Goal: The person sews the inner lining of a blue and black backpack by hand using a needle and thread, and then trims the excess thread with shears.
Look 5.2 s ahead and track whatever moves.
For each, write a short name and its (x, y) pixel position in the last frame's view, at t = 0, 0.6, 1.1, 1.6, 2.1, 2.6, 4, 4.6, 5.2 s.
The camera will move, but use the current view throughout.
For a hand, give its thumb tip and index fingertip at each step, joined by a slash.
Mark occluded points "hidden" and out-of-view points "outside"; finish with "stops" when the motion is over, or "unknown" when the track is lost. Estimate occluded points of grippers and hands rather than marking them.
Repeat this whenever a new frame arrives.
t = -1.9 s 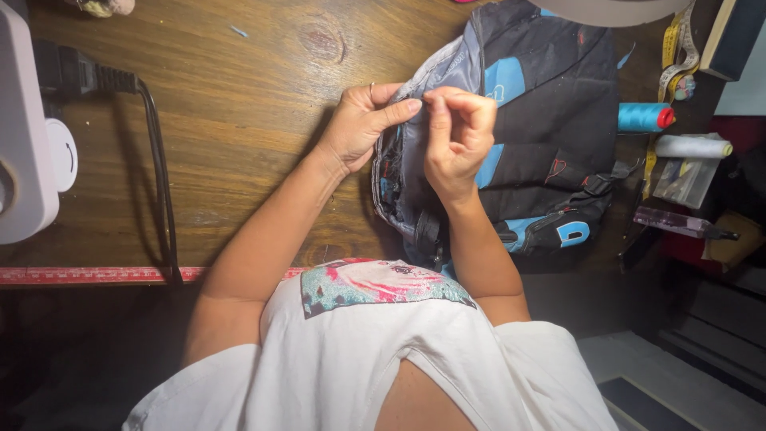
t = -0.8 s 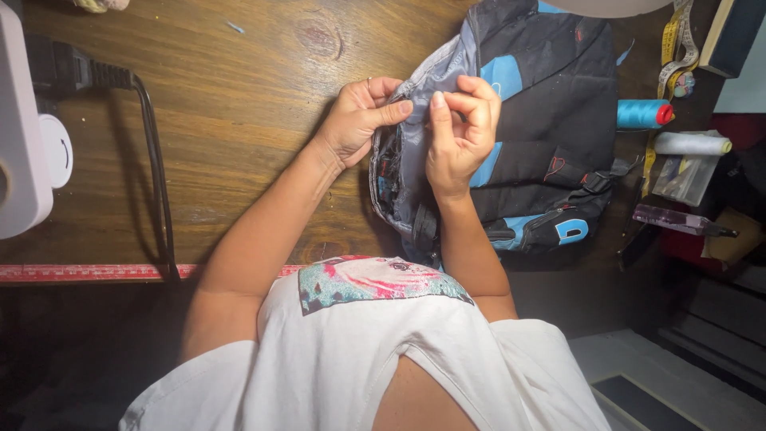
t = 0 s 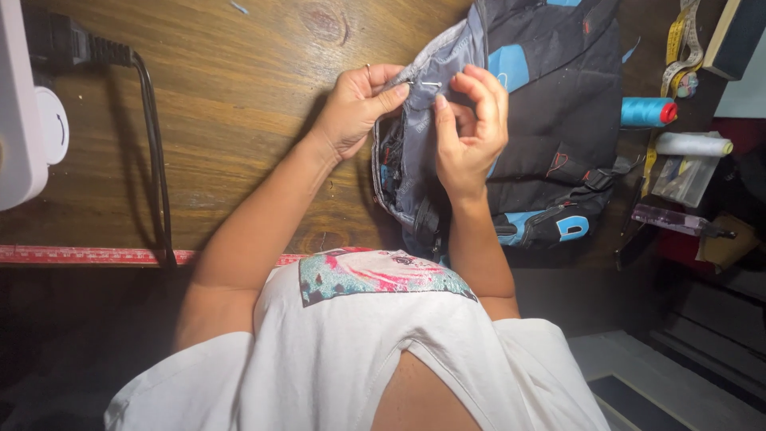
blue and black backpack: (510, 129) (504, 133) (502, 135) (505, 136) (497, 121) (492, 118) (504, 136) stops
metal shears: hidden hidden hidden hidden hidden hidden (429, 152) (447, 221) (436, 169)
left hand: (408, 93)/(415, 76) (393, 117)/(396, 115) (378, 99)/(382, 96) (370, 89)/(371, 93) (366, 75)/(371, 75) (371, 80)/(368, 81) (370, 95)/(370, 97) (349, 137)/(345, 138) (365, 145)/(367, 151)
right hand: (443, 98)/(450, 85) (409, 142)/(415, 140) (429, 139)/(434, 143) (424, 143)/(417, 124) (495, 9)/(493, 15) unknown

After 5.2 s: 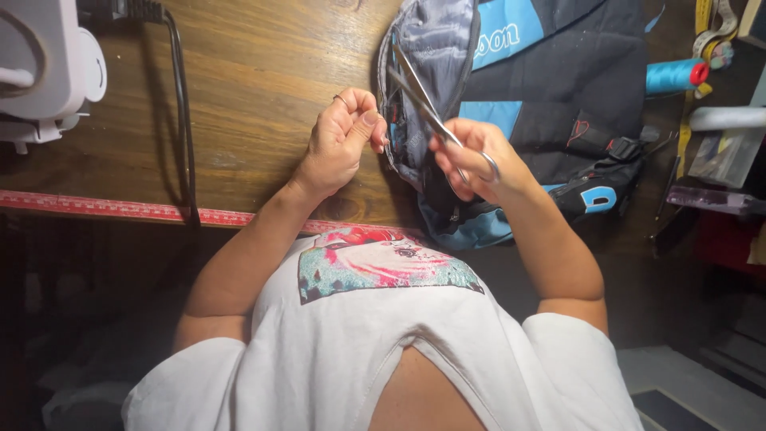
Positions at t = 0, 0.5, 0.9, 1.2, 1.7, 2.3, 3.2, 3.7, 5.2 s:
metal shears: (443, 129) (464, 104) (487, 133) (481, 108) (484, 105) (399, 145) (386, 122) (427, 187) (507, 168)
left hand: (373, 110)/(375, 116) (389, 124)/(391, 134) (365, 137)/(369, 138) (420, 91)/(381, 80) (376, 81)/(380, 101) (370, 80)/(373, 99) (369, 79)/(367, 99) (339, 79)/(338, 100) (294, 133)/(269, 87)
right hand: (446, 141)/(435, 146) (477, 112)/(456, 123) (433, 165)/(477, 129) (434, 135)/(466, 115) (440, 131)/(471, 114) (384, 169)/(389, 159) (364, 146)/(377, 141) (407, 222)/(413, 202) (431, 192)/(473, 186)

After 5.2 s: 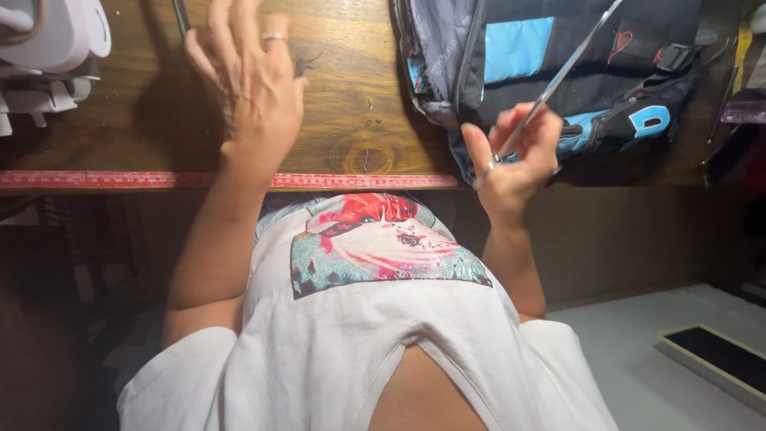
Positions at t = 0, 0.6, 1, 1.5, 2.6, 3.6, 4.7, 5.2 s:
blue and black backpack: (545, 57) (554, 55) (555, 52) (556, 55) (557, 56) (556, 51) (541, 44) (539, 41)
metal shears: (553, 86) (547, 43) (541, 43) (541, 45) (545, 49) (545, 34) hidden hidden
left hand: (311, 80)/(279, 28) (413, 36)/(410, 44) (449, 64)/(412, 52) (402, 48)/(408, 58) (446, 92)/(426, 106) (428, 101)/(406, 107) (425, 74)/(433, 62) (422, 1)/(408, 6)
right hand: (467, 128)/(513, 113) (486, 73)/(516, 59) (480, 73)/(512, 56) (477, 72)/(513, 54) (474, 84)/(516, 62) (490, 58)/(530, 35) outside outside

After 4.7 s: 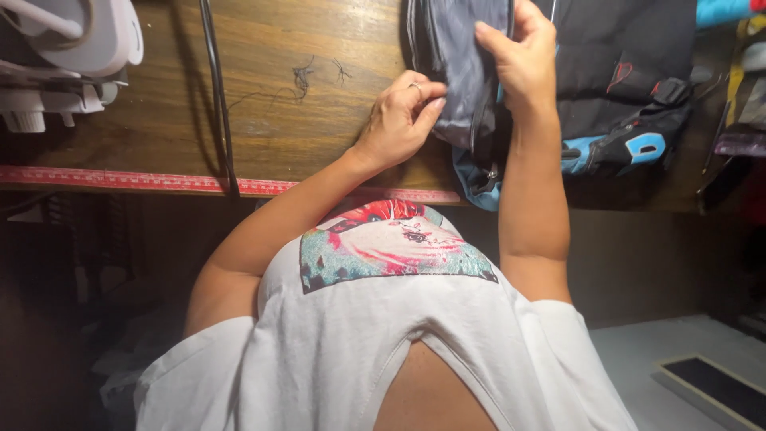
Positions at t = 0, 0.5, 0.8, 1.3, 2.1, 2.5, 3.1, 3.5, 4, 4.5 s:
blue and black backpack: (548, 74) (547, 72) (549, 70) (546, 66) (550, 60) (552, 59) (559, 59) (565, 60) (557, 61) (555, 59)
left hand: (437, 96)/(445, 86) (437, 30)/(424, 33) (433, 23)/(427, 22) (428, 29)/(428, 24) (438, 24)/outside (451, 34)/(434, 34) (458, 41)/(471, 10) (483, 10)/(476, 14) (482, 26)/(486, 9) (488, 24)/(486, 13)
right hand: (476, 23)/(485, 7) (479, 28)/(481, 17) (475, 32)/(474, 18) (452, 2)/(461, 2) (486, 11)/outside (486, 13)/outside (489, 32)/(495, 12) (517, 22)/(513, 8) (478, 44)/(491, 26) (473, 39)/(488, 26)

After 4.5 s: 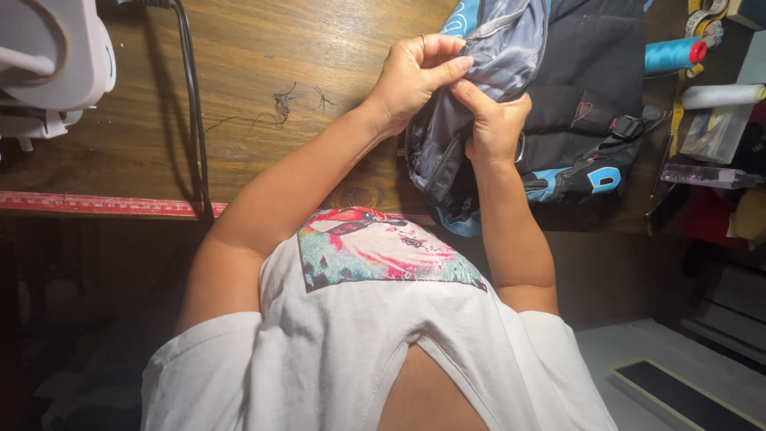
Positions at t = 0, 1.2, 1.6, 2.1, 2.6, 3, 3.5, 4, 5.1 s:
blue and black backpack: (530, 101) (535, 96) (544, 101) stops
left hand: (469, 64)/(468, 52) (467, 74)/(466, 46) (467, 77)/(467, 45) (459, 68)/(475, 45) (475, 69)/(481, 41) (488, 58)/(485, 39) (492, 49)/(491, 32) (492, 45)/(489, 28) (485, 58)/(489, 30)
right hand: (455, 77)/(469, 65) (541, 89)/(542, 97) (659, 389)/(662, 381) (454, 83)/(497, 62) (487, 84)/(488, 73) (485, 78)/(510, 58) (516, 64)/(518, 43) (522, 29)/(509, 25) (476, 76)/(499, 37)

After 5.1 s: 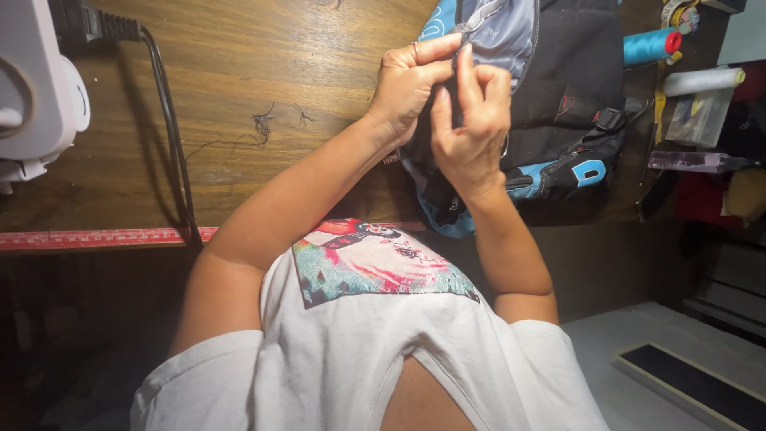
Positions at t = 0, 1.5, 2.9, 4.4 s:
left hand: (459, 65)/(462, 37) (461, 63)/(458, 44) (470, 72)/(460, 49) (459, 76)/(454, 55)
right hand: (450, 85)/(469, 47) (474, 60)/(495, 41) (488, 84)/(495, 51) (551, 289)/(529, 279)

